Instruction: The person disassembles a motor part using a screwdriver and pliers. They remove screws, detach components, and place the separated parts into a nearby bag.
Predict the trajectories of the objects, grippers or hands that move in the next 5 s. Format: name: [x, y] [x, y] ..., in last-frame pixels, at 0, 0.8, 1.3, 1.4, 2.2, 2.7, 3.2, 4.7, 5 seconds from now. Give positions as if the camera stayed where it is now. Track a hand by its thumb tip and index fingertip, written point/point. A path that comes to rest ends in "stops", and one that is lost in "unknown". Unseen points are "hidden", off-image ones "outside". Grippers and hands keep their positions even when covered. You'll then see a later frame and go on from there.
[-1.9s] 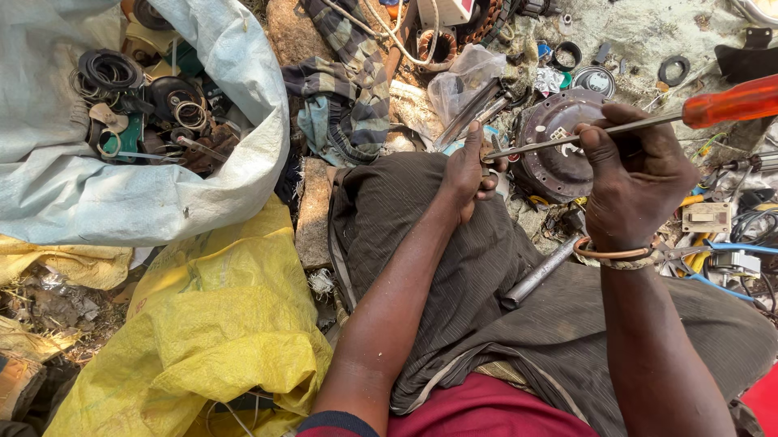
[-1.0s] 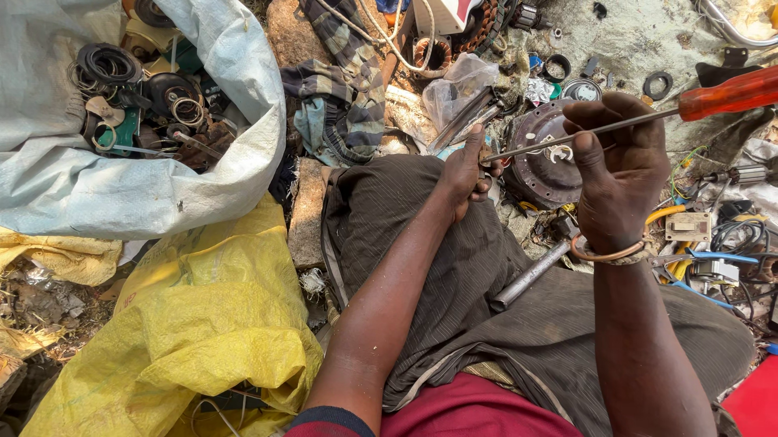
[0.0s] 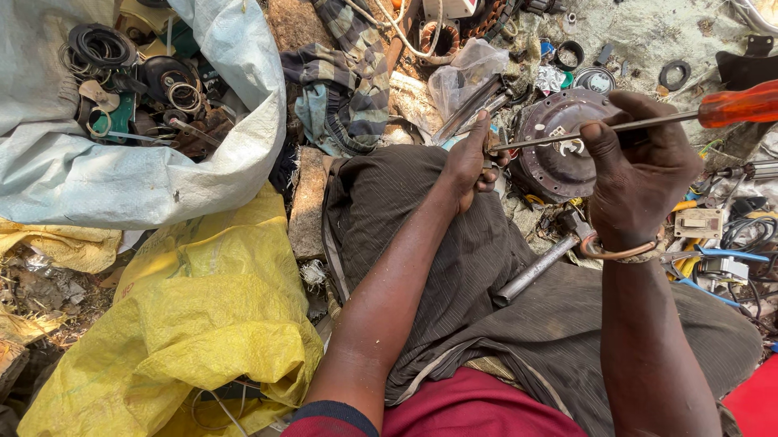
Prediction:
red-handled screwdriver: [690, 117] [562, 121] [518, 131] [596, 81] [705, 174] [674, 207] stops
small brass valve part: [492, 149] [506, 155] [504, 160] [505, 149] [505, 158] [527, 176] [522, 176] [521, 173] [512, 179]
small metal ring cap: hidden hidden hidden hidden hidden hidden hidden [528, 168] [554, 174]
left hand: [482, 111]/[497, 148] [506, 129]/[506, 155] [510, 127]/[510, 157] [506, 122]/[509, 151] [511, 126]/[507, 149] [532, 158]/[520, 169] [526, 142]/[517, 173] [525, 146]/[508, 168] [521, 143]/[510, 170]
right hand: [593, 125]/[629, 94] [547, 155]/[552, 157] [530, 154]/[534, 149] [556, 114]/[557, 120] [687, 202]/[737, 187] [511, 193]/[544, 145] [516, 203]/[542, 152] [529, 189]/[536, 174] [572, 183]/[562, 171]

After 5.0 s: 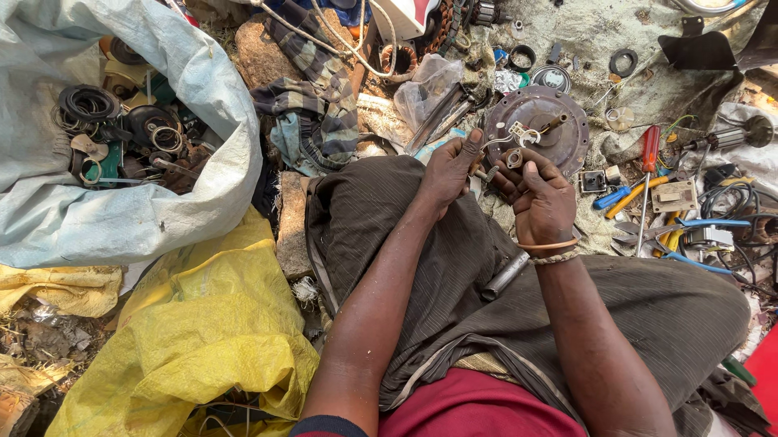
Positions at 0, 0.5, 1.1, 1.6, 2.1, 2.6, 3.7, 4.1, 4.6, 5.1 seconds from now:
yellow-handled pliers: [637, 192] [637, 192] [637, 192] [637, 192] [637, 192] [637, 192] [637, 192] [700, 186] outside [564, 237]
small brass valve part: [477, 170] [479, 151] [483, 160] [486, 168] [487, 176] [494, 179] [482, 154] [469, 146] [507, 142] [549, 171]
left hand: [476, 135]/[475, 163] [474, 136]/[478, 139] [481, 137]/[490, 146] [483, 145]/[495, 153] [490, 154]/[499, 157] [506, 181]/[498, 170] [485, 155]/[476, 144] [479, 158]/[472, 137] [517, 151]/[508, 135] [556, 182]/[549, 167]
right hand: [530, 165]/[520, 155] [515, 128]/[541, 62] [491, 159]/[480, 171] [490, 168]/[480, 172] [518, 162]/[503, 175] [502, 206]/[510, 182] [628, 194]/[651, 195] [679, 203]/[696, 193] [701, 217]/[706, 164] [554, 228]/[540, 205]

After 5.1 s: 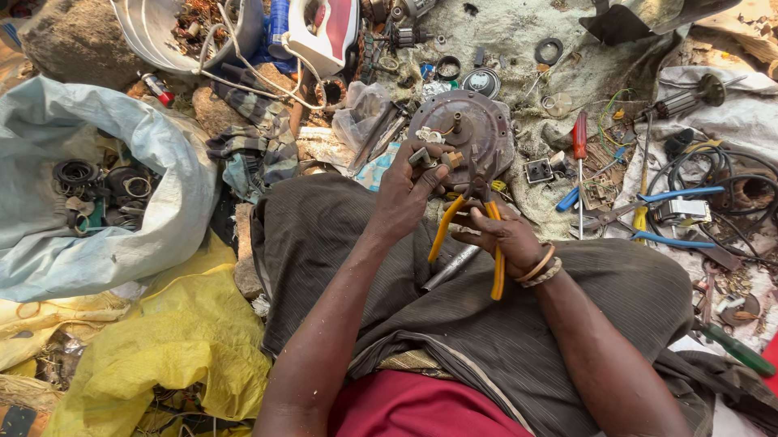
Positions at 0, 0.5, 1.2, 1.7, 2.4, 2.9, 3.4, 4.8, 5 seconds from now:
yellow-handled pliers: [475, 218] [495, 221] [474, 212] [476, 207] [489, 199] [491, 197] [497, 196] [499, 208] [498, 201]
small brass valve part: [438, 159] [442, 155] [444, 154] [443, 151] [463, 154] [458, 160] [467, 156] [473, 172] [476, 168]
left hand: [444, 168]/[440, 156] [452, 165]/[444, 151] [447, 157]/[447, 144] [446, 156]/[448, 144] [449, 131]/[464, 151] [445, 121]/[461, 156] [456, 119]/[465, 147] [484, 209]/[475, 155] [488, 192]/[469, 137]
right hand: [476, 212]/[464, 193] [489, 210]/[477, 196] [467, 223]/[466, 191] [461, 214]/[464, 186] [467, 211]/[477, 208] [480, 197]/[487, 194] [474, 191]/[483, 193] [477, 206]/[486, 204] [477, 210]/[477, 203]

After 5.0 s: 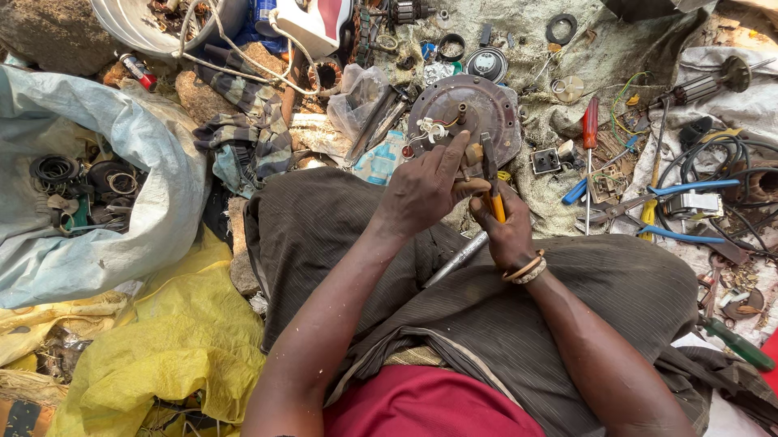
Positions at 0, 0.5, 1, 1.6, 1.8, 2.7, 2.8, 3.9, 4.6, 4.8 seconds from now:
yellow-handled pliers: [495, 194] [499, 194] [498, 193] [491, 211] [493, 196] [500, 195] [508, 199] [514, 198] [501, 191] [500, 205]
small brass valve part: [470, 160] [477, 161] [472, 156] [449, 187] [454, 160] [473, 161] [480, 164] [483, 164] [474, 157] [460, 175]
left hand: [483, 188]/[462, 129] [479, 174]/[478, 137] [481, 188]/[469, 133] [445, 135]/[453, 183] [460, 172]/[438, 143] [478, 173]/[465, 154] [472, 153]/[462, 178] [480, 184]/[470, 145] [476, 182]/[467, 141] [453, 156]/[454, 148]
right hand: [472, 205]/[473, 196] [479, 197]/[479, 186] [473, 197]/[478, 196] [476, 202]/[484, 189] [473, 197]/[479, 200] [479, 196]/[485, 197] [484, 198]/[490, 196] [491, 196]/[497, 193] [478, 192]/[481, 186] [476, 194]/[484, 191]

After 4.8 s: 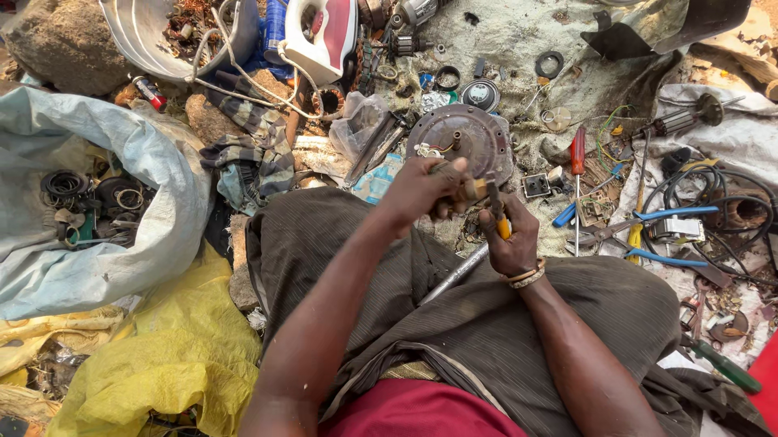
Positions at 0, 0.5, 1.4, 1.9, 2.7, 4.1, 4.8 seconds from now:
yellow-handled pliers: [501, 218] [508, 212] [501, 205] [501, 206] [503, 207] [515, 209] [492, 226]
small brass valve part: [464, 187] [477, 172] [483, 166] [467, 170] [482, 172] [481, 186] [480, 172]
left hand: [459, 168]/[459, 161] [462, 182]/[460, 145] [470, 190]/[471, 155] [470, 193]/[447, 147] [487, 193]/[476, 158] [464, 179]/[467, 201] [492, 184]/[484, 160]

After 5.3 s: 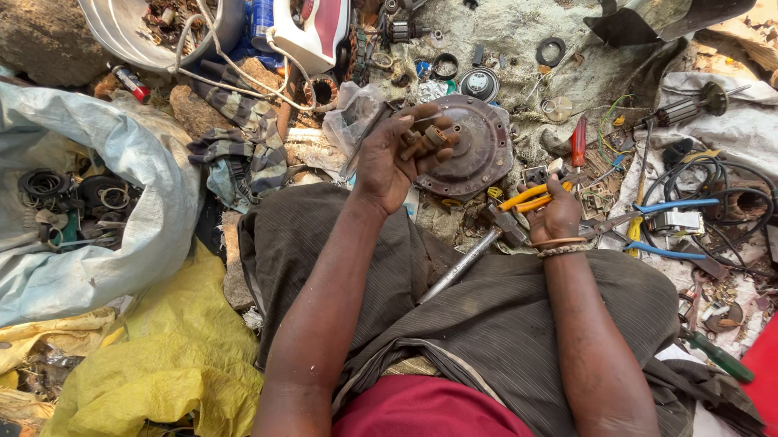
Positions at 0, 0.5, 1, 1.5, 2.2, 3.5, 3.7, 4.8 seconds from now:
small brass valve part: [424, 142] [442, 180] [468, 196] [447, 207] [424, 191] hidden hidden hidden
left hand: [404, 120]/[432, 111] [440, 170]/[464, 148] [450, 178]/[475, 166] [434, 176]/[456, 140] [357, 185]/[354, 168] [390, 286]/[385, 265] [400, 381]/[398, 370] outside/[299, 431]
right hand: [554, 179]/[546, 179] [491, 203]/[499, 184] [516, 189]/[491, 179] [462, 216]/[476, 178] [436, 200]/[437, 182] [513, 254]/[515, 226] [523, 250]/[532, 227] [617, 254]/[627, 248]

